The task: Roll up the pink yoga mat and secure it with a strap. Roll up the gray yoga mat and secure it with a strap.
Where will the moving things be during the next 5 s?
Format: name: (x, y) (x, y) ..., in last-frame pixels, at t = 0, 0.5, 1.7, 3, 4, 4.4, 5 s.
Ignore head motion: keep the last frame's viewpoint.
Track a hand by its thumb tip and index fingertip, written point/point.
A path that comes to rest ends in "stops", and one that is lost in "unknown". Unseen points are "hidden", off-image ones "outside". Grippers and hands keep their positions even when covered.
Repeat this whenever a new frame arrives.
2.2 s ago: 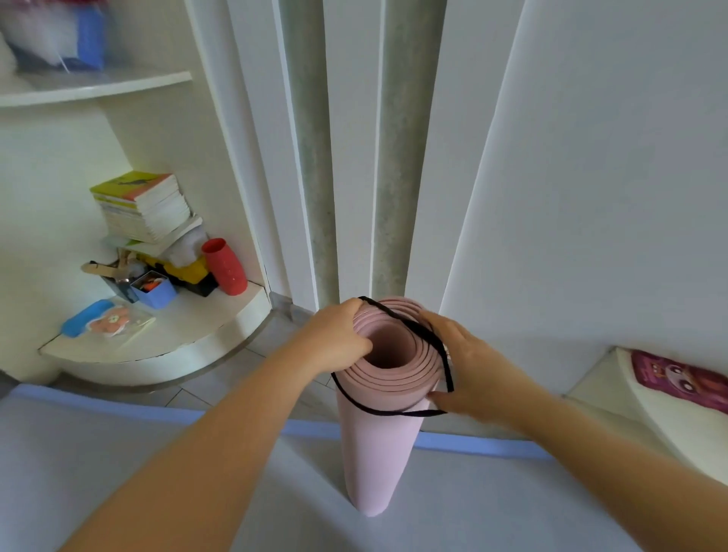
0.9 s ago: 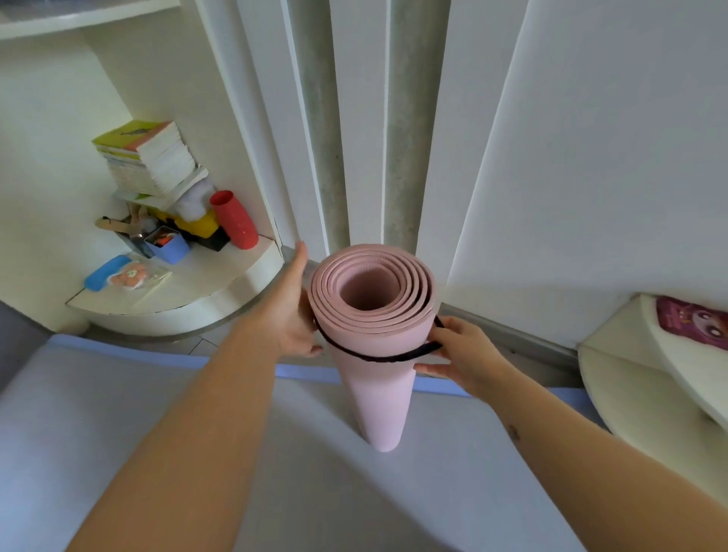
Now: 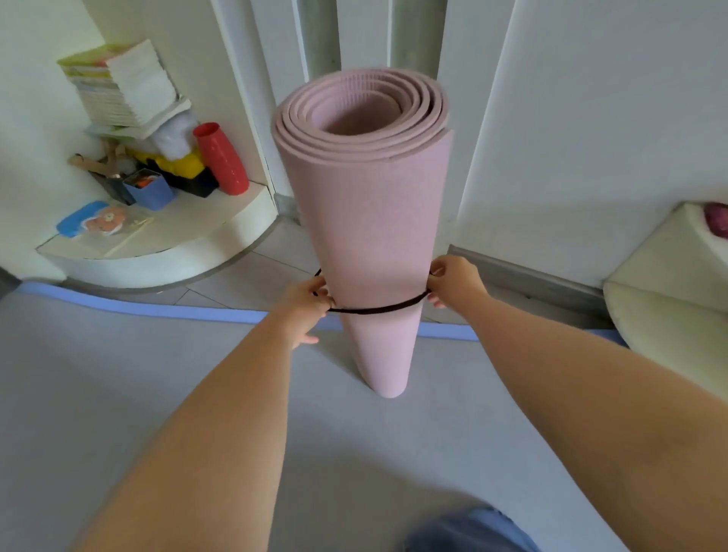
pink yoga mat: (371, 233) (387, 226) (422, 239) (541, 183) (518, 276) stops
black elastic strap: (373, 311) (386, 323) (522, 209) stops
left hand: (336, 302)/(344, 291) (339, 300)/(349, 291) (381, 120)/(423, 135) outside/(664, 30) (561, 81)/(571, 42) (687, 245)/(707, 245) (564, 440)/(563, 428)
right hand: (428, 276)/(427, 277) (434, 268)/(428, 257) (516, 27)/(459, 100) (707, 17)/(672, 36) (619, 135)/(622, 129) outside (681, 500)/(727, 495)

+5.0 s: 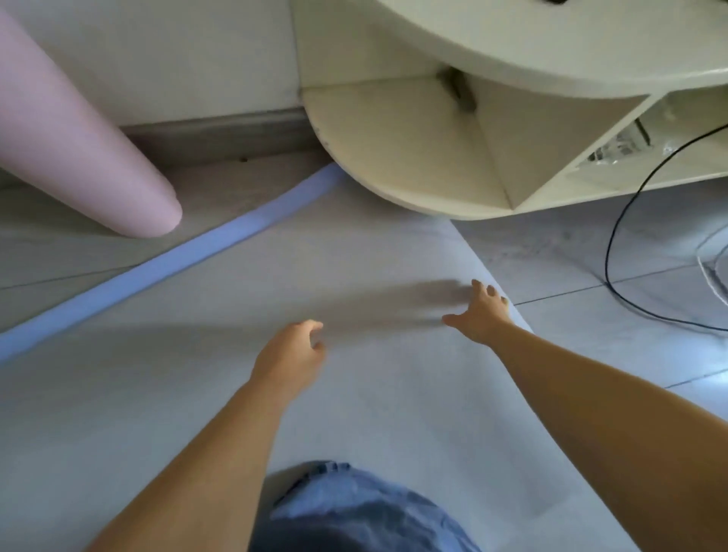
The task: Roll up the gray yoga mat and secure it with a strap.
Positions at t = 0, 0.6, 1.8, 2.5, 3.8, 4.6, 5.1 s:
gray yoga mat: (330, 376) (330, 376) (330, 376) (357, 368) outside outside hidden
left hand: (317, 341)/(319, 320) (329, 346)/(317, 317) (333, 351)/(327, 327) (359, 337)/(355, 314) unknown
right hand: (441, 315)/(475, 280) (446, 303)/(481, 288) (450, 295)/(486, 268) (452, 297)/(468, 271) outside unknown

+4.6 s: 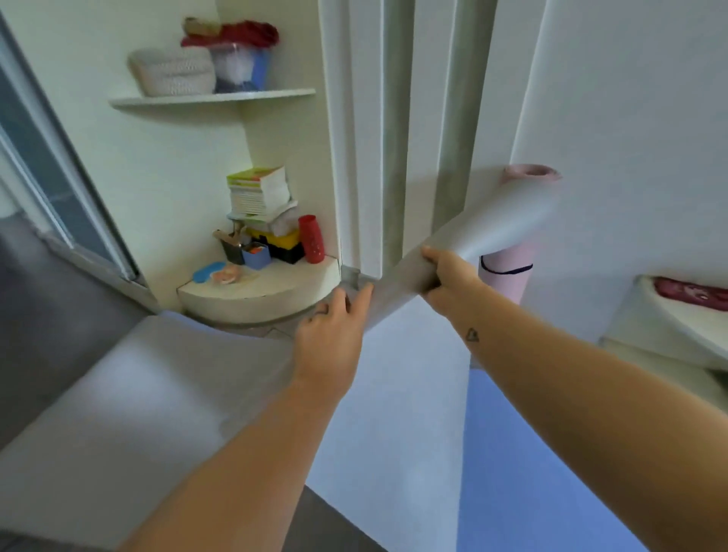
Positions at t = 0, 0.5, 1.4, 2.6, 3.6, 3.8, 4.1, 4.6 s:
gray yoga mat: (353, 415) (289, 288) (330, 197) (357, 212) (298, 170) (293, 173) (308, 174) (331, 171)
left hand: (326, 358)/(356, 308) (174, 158)/(226, 114) (338, 69)/outside (370, 85)/(384, 83) (306, 37)/outside (287, 36)/outside (217, 26)/outside (263, 16)/outside
right hand: (419, 251)/(425, 257) (359, 133)/(364, 180) (409, 78)/(404, 54) (440, 108)/(418, 98) (372, 50)/(358, 7) (352, 64)/(350, 30) (371, 42)/(366, 22) (379, 29)/outside

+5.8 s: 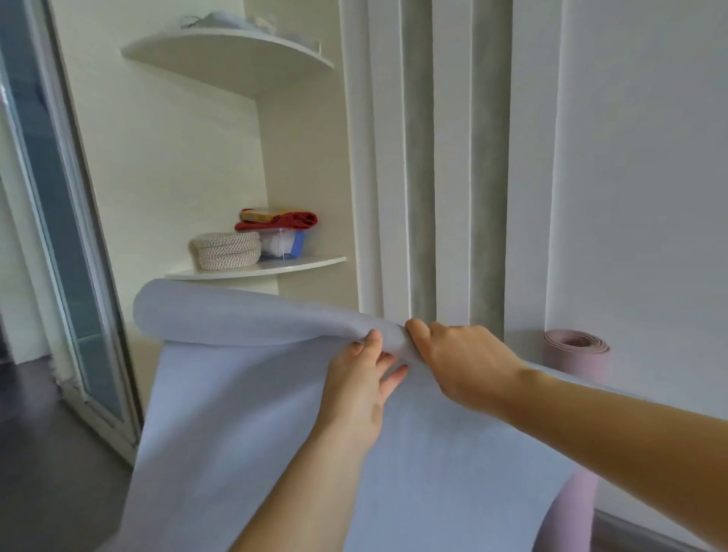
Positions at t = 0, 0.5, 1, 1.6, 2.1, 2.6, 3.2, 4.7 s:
gray yoga mat: (307, 410) (308, 386) (355, 454) (355, 407) (348, 369) (338, 293) (311, 211) (330, 429)
left hand: (380, 331)/(394, 328) (385, 317)/(404, 305) (355, 396)/(382, 357) (382, 310)/(409, 293) (343, 292)/(362, 276) (313, 207)/(332, 211) (287, 125)/(322, 78) (405, 368)/(411, 366)
right hand: (432, 351)/(414, 329) (412, 351)/(416, 333) (417, 370)/(404, 347) (431, 341)/(417, 310) (447, 334)/(427, 290) (434, 243)/(414, 215) (401, 144)/(404, 82) (456, 400)/(446, 369)

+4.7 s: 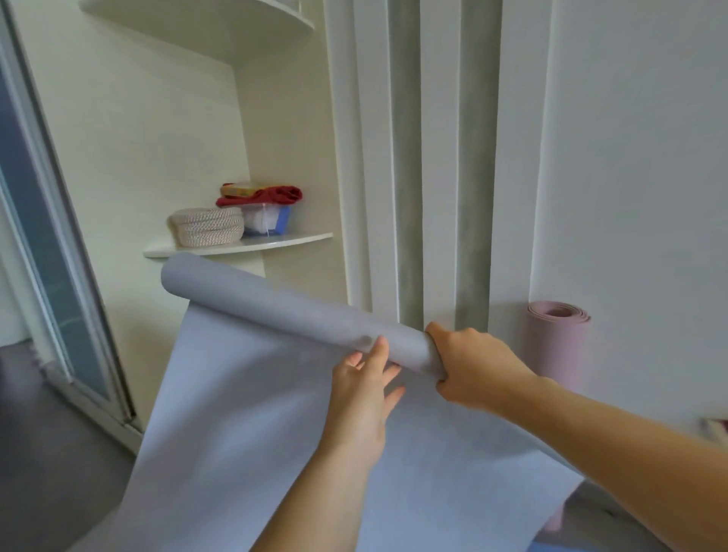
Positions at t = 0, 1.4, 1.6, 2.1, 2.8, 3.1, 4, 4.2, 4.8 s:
gray yoga mat: (313, 398) (287, 398) (294, 394) (288, 410) (282, 389) (286, 424) (297, 391) (281, 422) (284, 381)
left hand: (387, 337)/(394, 336) (364, 350)/(374, 341) (364, 344)/(388, 339) (363, 335)/(379, 336) (359, 311)/(367, 315) (362, 332)/(368, 342) (363, 324)/(380, 326) (359, 340)/(373, 350) (336, 329)/(371, 324)
right hand: (439, 368)/(429, 338) (397, 432)/(371, 341) (402, 432)/(372, 362) (383, 384)/(375, 339) (384, 395)/(370, 353) (376, 394)/(377, 346) (388, 395)/(381, 372) (371, 409)/(376, 365) (383, 403)/(362, 376)

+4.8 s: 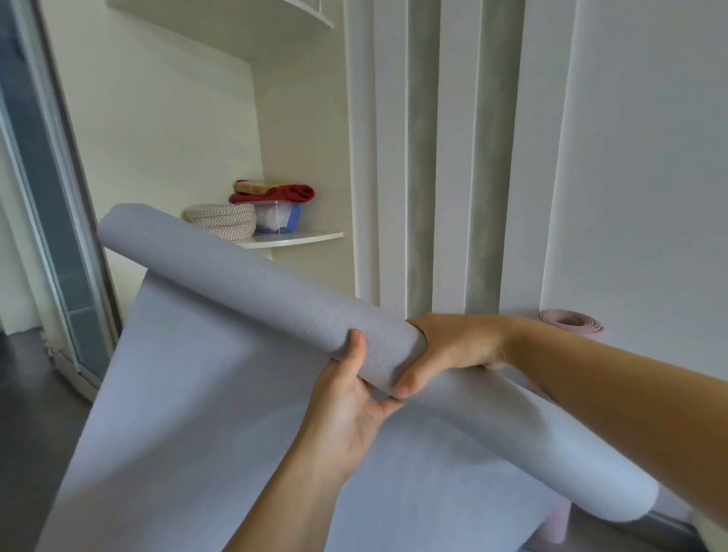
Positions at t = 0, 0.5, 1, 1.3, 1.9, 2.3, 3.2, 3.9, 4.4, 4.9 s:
gray yoga mat: (301, 376) (291, 399) (301, 405) (317, 417) (302, 454) (350, 456) (471, 513) (493, 518) (508, 492) (491, 482)
left hand: (355, 326)/(387, 323) (374, 323)/(377, 331) (371, 359)/(384, 355) (379, 354)/(402, 372) (420, 397)/(345, 381) (451, 468)/(425, 422) outside/(549, 542) outside (611, 510)/(582, 470) (579, 463)/(598, 462)
right hand: (400, 401)/(377, 374) (371, 404)/(392, 354) (368, 400)/(369, 399) (386, 434)/(380, 407) (409, 496)/(427, 454) (441, 427)/(414, 434) outside/(540, 485) (552, 440)/(541, 438) (561, 436)/(564, 427) (594, 451)/(563, 441)

